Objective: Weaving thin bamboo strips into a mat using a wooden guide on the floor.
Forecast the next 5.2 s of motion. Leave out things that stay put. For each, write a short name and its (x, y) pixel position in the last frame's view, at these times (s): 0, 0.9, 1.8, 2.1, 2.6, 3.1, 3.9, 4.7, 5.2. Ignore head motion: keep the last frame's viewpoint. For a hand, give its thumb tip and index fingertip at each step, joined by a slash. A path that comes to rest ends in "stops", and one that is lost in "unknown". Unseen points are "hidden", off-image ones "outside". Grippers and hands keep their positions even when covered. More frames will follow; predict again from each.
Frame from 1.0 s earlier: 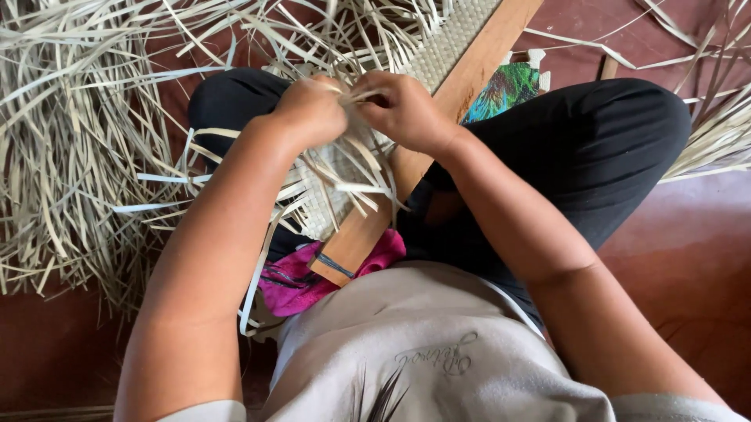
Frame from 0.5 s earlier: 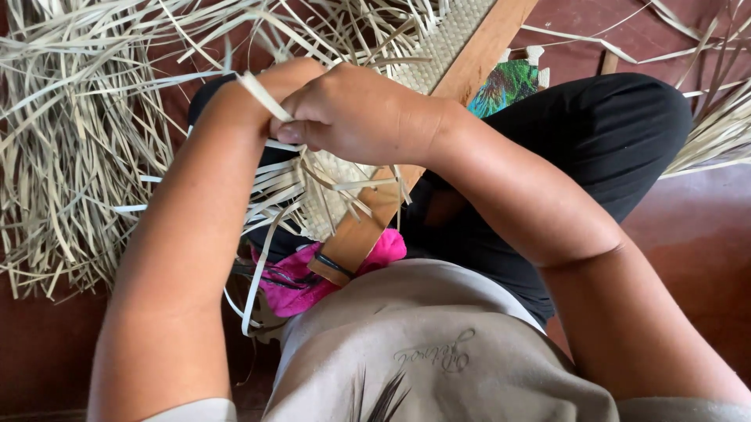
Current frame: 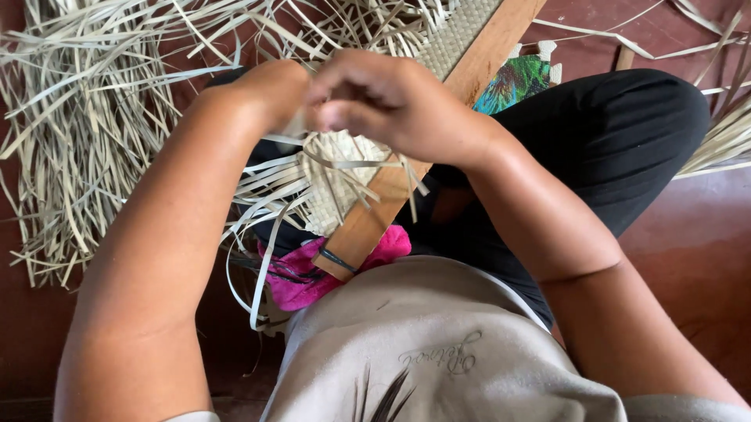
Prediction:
thin bamboo weaving strips: (307, 138) (328, 141) (334, 131) (336, 118) (337, 121) (345, 129) (340, 125) (343, 127) (351, 122)
left hand: (317, 125)/(317, 116) (319, 124)/(315, 126) (322, 121)/(316, 122) (320, 119)/(317, 123) (327, 118)/(321, 118) (335, 111)/(314, 122) (330, 116)/(328, 115) (339, 109)/(327, 114) (341, 105)/(324, 120)
right hand: (322, 118)/(314, 107) (339, 151)/(329, 133) (346, 103)/(337, 92) (353, 100)/(360, 89) (348, 117)/(352, 108) (367, 130)/(360, 119) (355, 111)/(358, 102) (361, 119)/(361, 120) (374, 134)/(361, 110)

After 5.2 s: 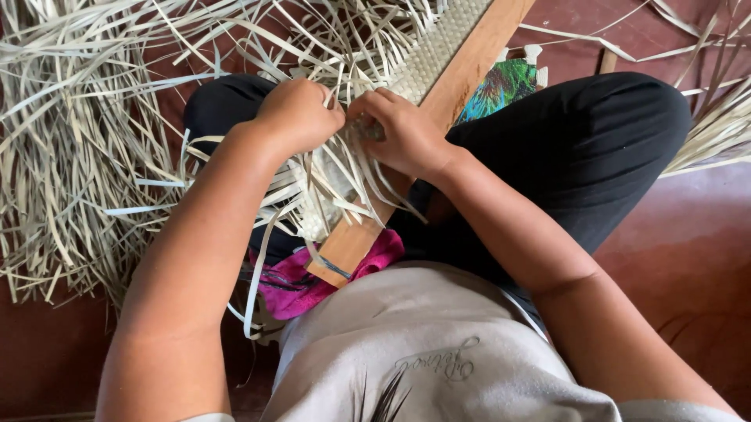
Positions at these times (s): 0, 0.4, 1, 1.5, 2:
thin bamboo weaving strips: (343, 129) (346, 117) (348, 132) (350, 117) (352, 116)
left hand: (333, 112)/(316, 127) (333, 120)/(326, 123) (342, 119)/(337, 125) (344, 119)/(333, 119) (339, 111)/(333, 119)
right hand: (366, 140)/(353, 117) (373, 82)/(372, 74) (361, 143)/(361, 138) (362, 70)/(366, 66) (373, 111)/(370, 89)

